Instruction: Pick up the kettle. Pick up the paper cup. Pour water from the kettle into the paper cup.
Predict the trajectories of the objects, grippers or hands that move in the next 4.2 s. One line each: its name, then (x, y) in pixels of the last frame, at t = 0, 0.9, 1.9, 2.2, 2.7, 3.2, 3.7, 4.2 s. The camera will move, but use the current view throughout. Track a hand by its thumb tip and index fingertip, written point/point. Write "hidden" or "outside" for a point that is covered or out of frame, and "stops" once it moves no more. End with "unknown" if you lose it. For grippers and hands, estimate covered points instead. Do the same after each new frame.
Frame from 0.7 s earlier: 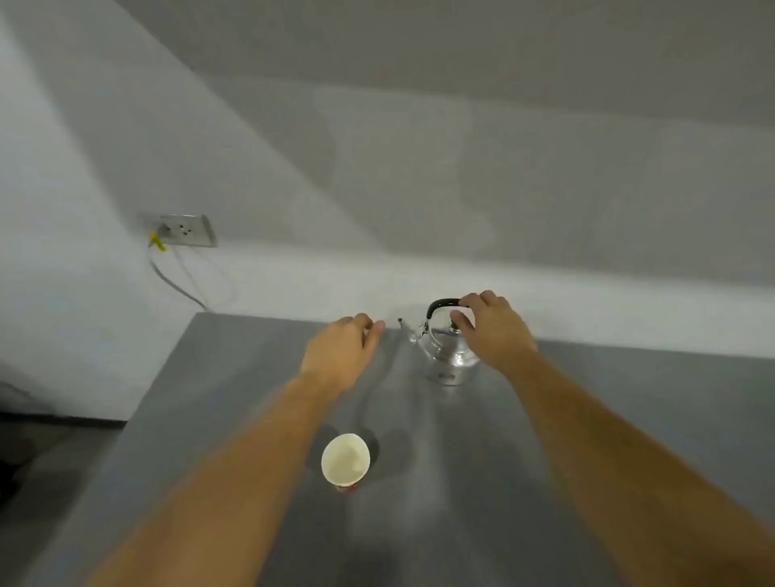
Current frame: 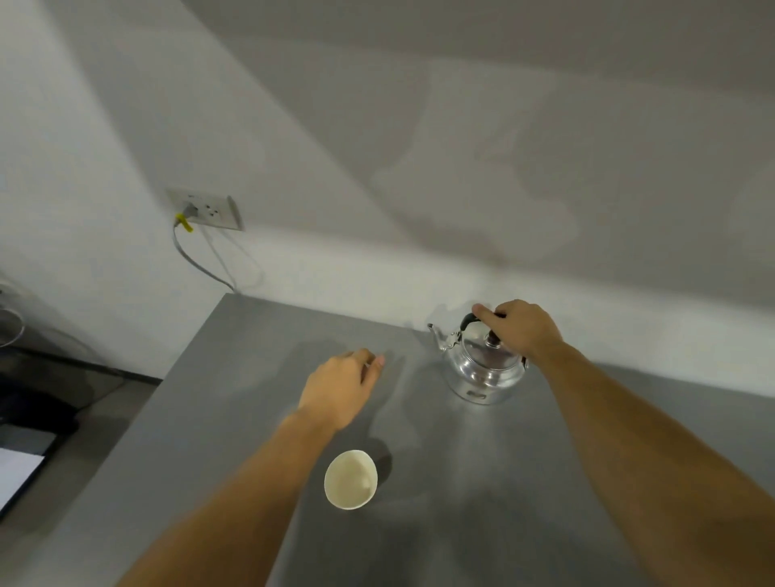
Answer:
silver metal kettle with black handle: (486, 366) (478, 438) (444, 497) (450, 471) (454, 467) (454, 463) stops
left hand: (378, 355)/(370, 366) (372, 505)/(352, 445) (371, 514)/(357, 468) stops
right hand: (476, 305)/(500, 338) (475, 355)/(503, 399) (373, 447)/(429, 457) (357, 447)/(402, 462) (356, 447)/(399, 453) (348, 448)/(390, 454) (347, 445)/(384, 450) (342, 444)/(376, 448)

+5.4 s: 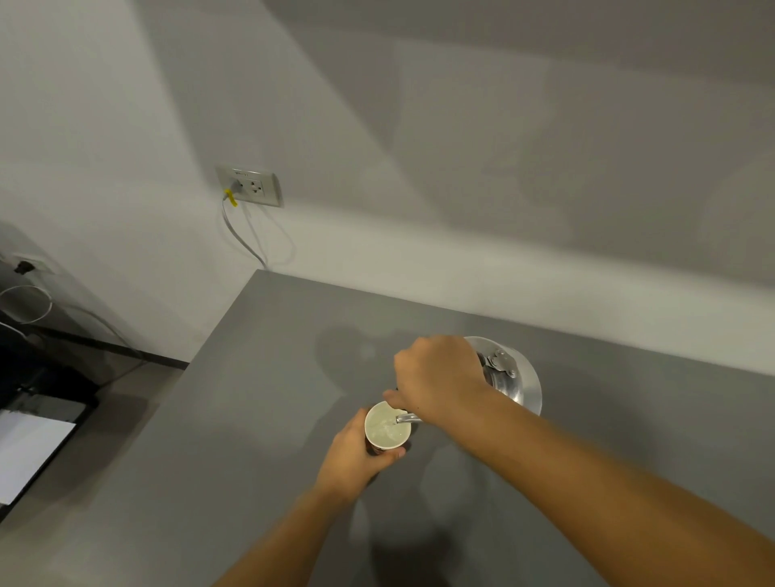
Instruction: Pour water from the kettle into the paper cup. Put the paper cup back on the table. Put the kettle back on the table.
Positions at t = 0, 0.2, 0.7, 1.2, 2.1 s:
silver metal kettle with black handle: (487, 389) (489, 389) (488, 426) (501, 442) (506, 324)
left hand: (406, 453)/(393, 417) (407, 453)/(394, 417) (409, 453)/(393, 420) (400, 429)/(387, 409) (416, 298)/(422, 319)
right hand: (389, 378)/(418, 380) (391, 379)/(422, 378) (428, 379)/(474, 385) (466, 375)/(522, 404) (524, 276)/(536, 293)

